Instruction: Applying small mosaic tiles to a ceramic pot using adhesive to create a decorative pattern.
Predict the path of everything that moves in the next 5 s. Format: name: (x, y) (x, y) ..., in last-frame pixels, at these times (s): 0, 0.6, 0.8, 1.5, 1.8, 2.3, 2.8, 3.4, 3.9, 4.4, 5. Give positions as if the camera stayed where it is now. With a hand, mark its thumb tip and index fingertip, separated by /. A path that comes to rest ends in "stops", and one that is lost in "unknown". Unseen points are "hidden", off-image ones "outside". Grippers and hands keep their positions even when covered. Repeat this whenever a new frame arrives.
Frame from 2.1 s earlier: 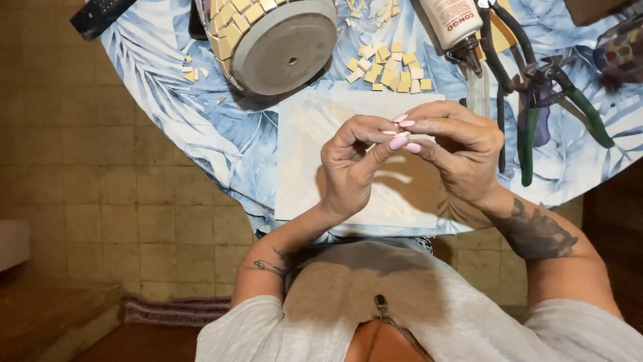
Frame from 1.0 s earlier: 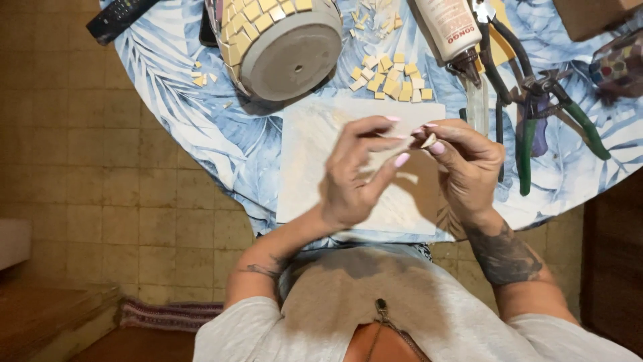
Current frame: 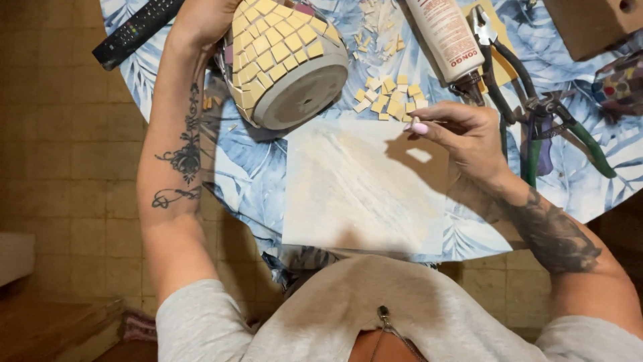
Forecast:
mosaic-covered ceramic pot: (285, 62) (308, 92) (342, 128) (386, 174) (379, 163) (377, 161) (378, 160) (380, 160) (382, 160) (378, 158) (376, 161)
small yellow tile shard: (415, 122) (416, 165) (448, 188) (437, 229) (413, 211) (405, 201) hidden hidden hidden (409, 196) (405, 197)
left hand: (261, 0)/outside (299, 24)/(278, 46) (344, 53)/(332, 95) (392, 117)/(350, 147) (383, 109)/(372, 136) (381, 107)/(364, 136) (381, 107)/(368, 136) (381, 105)/(373, 133) (383, 104)/(361, 138) (374, 104)/(362, 134) (375, 105)/(355, 138)
right hand: (411, 126)/(412, 113) (416, 172)/(415, 158) (447, 192)/(449, 179) (438, 226)/(447, 217) (415, 214)/(424, 203) (406, 205)/(413, 194) (408, 206)/(414, 199) (408, 211)/(414, 201) (410, 212)/(414, 198) (415, 198)/(424, 195) (409, 197)/(418, 196)

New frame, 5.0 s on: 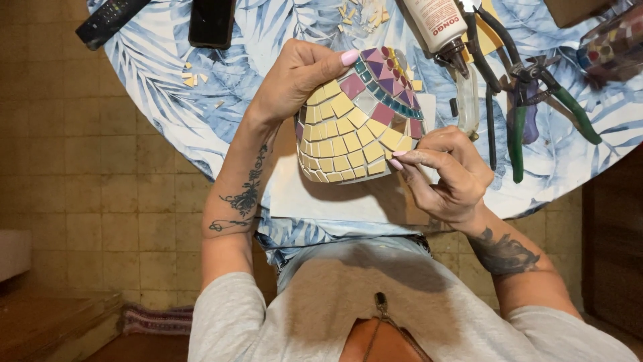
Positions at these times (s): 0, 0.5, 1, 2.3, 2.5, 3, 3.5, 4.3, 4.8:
left hand: (354, 58)/(337, 96) (356, 59)/(326, 96) (354, 60)/(334, 98) (353, 58)/(320, 95) (353, 57)/(316, 93) (351, 59)/(311, 93) (350, 58)/(316, 94) (350, 59)/(319, 96) (349, 60)/(314, 94)
right hand: (393, 155)/(401, 151) (393, 155)/(403, 151) (404, 162)/(415, 149) (392, 169)/(388, 152) (396, 176)/(388, 151) (403, 189)/(400, 148) (394, 186)/(387, 146) (413, 182)/(421, 139) (416, 188)/(420, 139)

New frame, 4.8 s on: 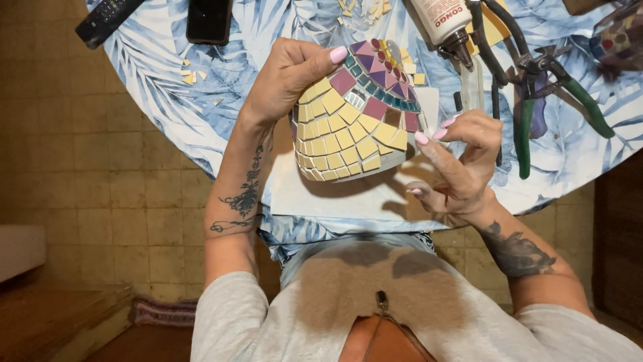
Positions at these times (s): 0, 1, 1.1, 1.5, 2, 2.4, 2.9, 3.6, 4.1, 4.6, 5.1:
mosaic-covered ceramic pot: (356, 113) (357, 116) (355, 120) (355, 122) (347, 123) (348, 118) (344, 116) (330, 124) stops
small yellow tile shard: (385, 150) (376, 157) (368, 163) (362, 173) hidden hidden hidden (352, 163) stops
left hand: (344, 55)/(309, 91) (336, 64)/(317, 102) (328, 70)/(305, 105) (317, 79)/(291, 111) (300, 88)/(276, 116) (303, 84)/(278, 111) (301, 78)/(273, 110) (300, 77)/(290, 114) (304, 75)/(284, 112) stops
right hand: (414, 187)/(418, 137) (437, 81)/(430, 59) (439, 75)/(431, 52) (430, 68)/(416, 46) (425, 63)/(431, 63) (389, 60)/(389, 59) (374, 84)/(381, 69) (366, 182)/(374, 167) (363, 178)/(368, 168) (364, 174)/(371, 168) (362, 177)/(380, 162)

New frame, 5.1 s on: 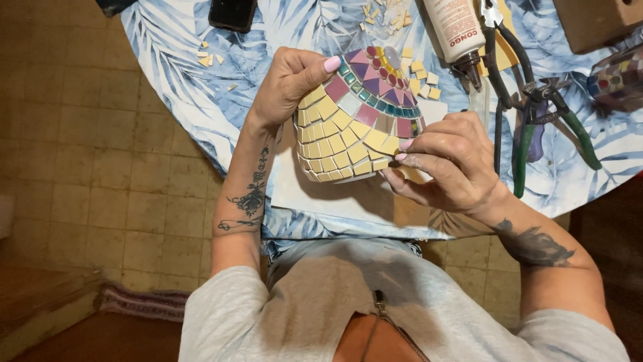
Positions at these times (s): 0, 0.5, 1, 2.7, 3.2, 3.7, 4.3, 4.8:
mosaic-covered ceramic pot: (358, 116) (356, 115) (357, 115) (373, 35) (348, 22) (325, 10) (309, 27) (308, 24)
small square yellow tile: (380, 164) (379, 163) (380, 164) (424, 183) (420, 183) (403, 184) (393, 175) (392, 149)
left hand: (338, 64)/(307, 97) (337, 62)/(311, 99) (339, 63)/(309, 97) outside unknown
right hand: (383, 169)/(405, 155) (382, 166)/(405, 151) (384, 166)/(408, 151) (424, 191)/(432, 177) (416, 186)/(423, 179) (400, 190)/(404, 179) (398, 183)/(396, 169) (398, 157)/(407, 138)

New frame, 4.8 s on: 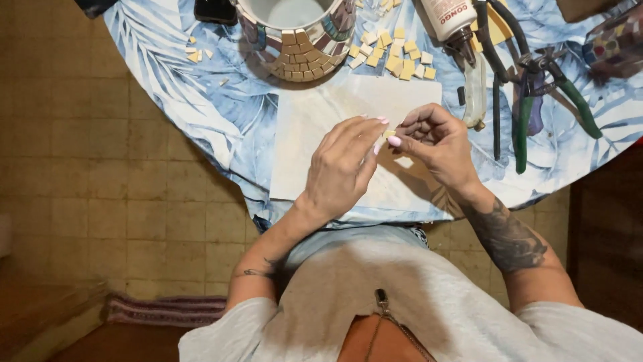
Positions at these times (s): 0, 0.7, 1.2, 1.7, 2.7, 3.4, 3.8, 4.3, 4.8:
left hand: (373, 147)/(386, 124) (386, 144)/(390, 130) (391, 142)/(387, 131) (392, 192)/(391, 163) (388, 223)/(391, 171) (391, 234)/(391, 173) stops
right hand: (396, 142)/(404, 122) (395, 145)/(396, 118) (395, 134)/(386, 152) (401, 146)/(409, 149) (388, 143)/(396, 147) (373, 124)/(378, 127) (414, 165)/(420, 169) (382, 137)/(391, 140) (359, 106)/(366, 109)

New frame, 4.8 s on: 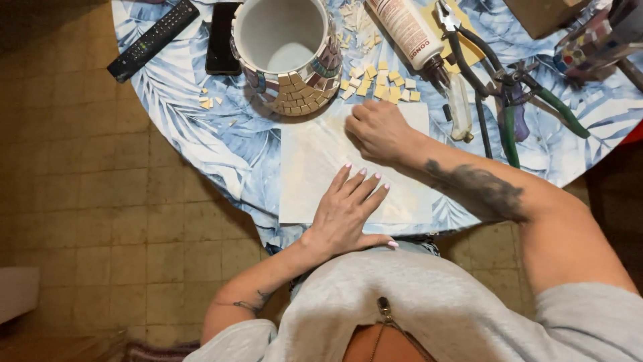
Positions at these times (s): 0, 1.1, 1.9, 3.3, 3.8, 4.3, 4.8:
small square yellow tile: hidden hidden hidden (393, 152) (391, 161) (389, 162) (387, 166)
left hand: (397, 244)/(389, 186) (395, 241)/(387, 185) (397, 239)/(387, 183) (397, 174)/(389, 139) (389, 166)/(393, 149) (388, 166)/(388, 152) (390, 180)/(384, 158)
right hand: (354, 131)/(360, 133) (370, 145)/(380, 147) (344, 126)/(351, 128) (399, 148)/(398, 168) (396, 150)/(389, 173) (395, 156)/(392, 181) (387, 161)/(384, 174)

